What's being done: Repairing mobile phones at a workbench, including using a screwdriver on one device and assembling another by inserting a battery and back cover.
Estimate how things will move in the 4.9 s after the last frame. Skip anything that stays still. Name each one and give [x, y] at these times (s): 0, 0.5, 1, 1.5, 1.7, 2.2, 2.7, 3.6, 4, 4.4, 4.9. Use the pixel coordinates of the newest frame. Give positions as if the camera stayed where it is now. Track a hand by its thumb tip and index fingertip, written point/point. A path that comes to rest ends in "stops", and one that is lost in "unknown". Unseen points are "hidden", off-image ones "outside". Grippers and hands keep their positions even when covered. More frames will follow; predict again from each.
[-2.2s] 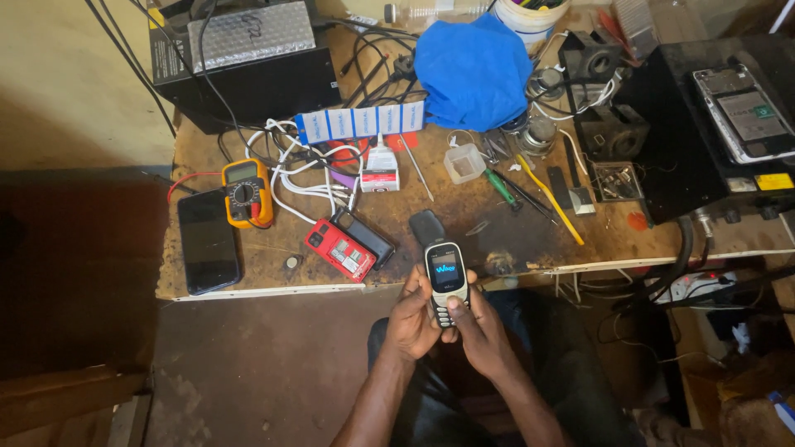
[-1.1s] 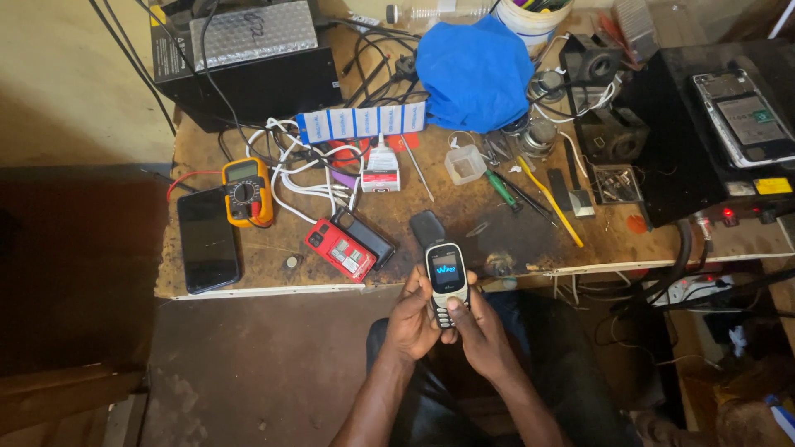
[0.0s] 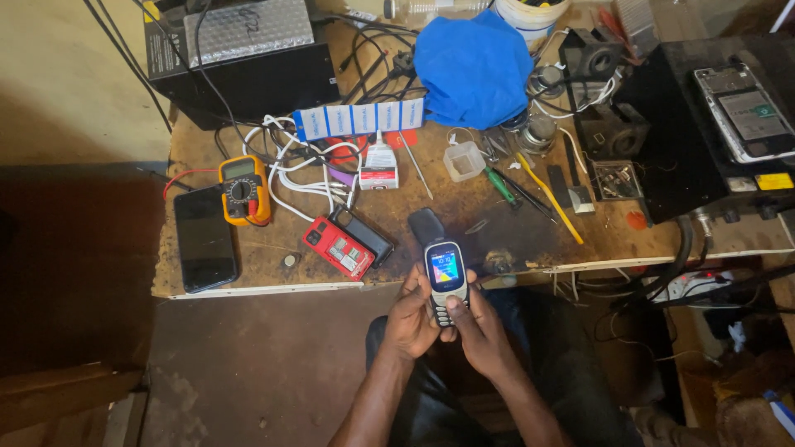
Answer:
left hand: [426, 280]/[440, 275] [427, 283]/[441, 274] [437, 293]/[445, 285] [437, 292]/[448, 282] [435, 290]/[449, 281] stops
right hand: [451, 300]/[436, 292] [451, 301]/[436, 291] [450, 309]/[446, 301] [448, 307]/[443, 303] [447, 305]/[442, 302] [447, 305]/[441, 302] [465, 298]/[443, 289] [444, 312]/[441, 301] stops

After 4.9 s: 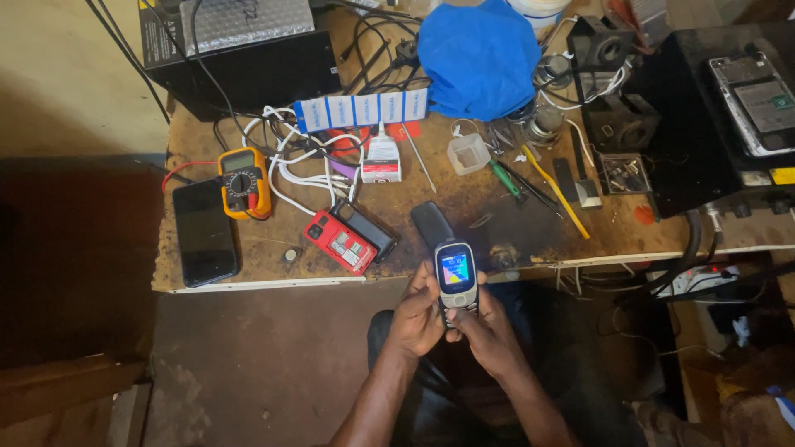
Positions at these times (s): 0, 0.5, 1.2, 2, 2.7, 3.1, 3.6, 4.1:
right hand: [448, 311]/[442, 293] [448, 305]/[444, 293] [450, 304]/[443, 292] [467, 294]/[445, 280] [467, 294]/[448, 279] [467, 294]/[446, 287] [465, 294]/[443, 283] [455, 301]/[445, 287]

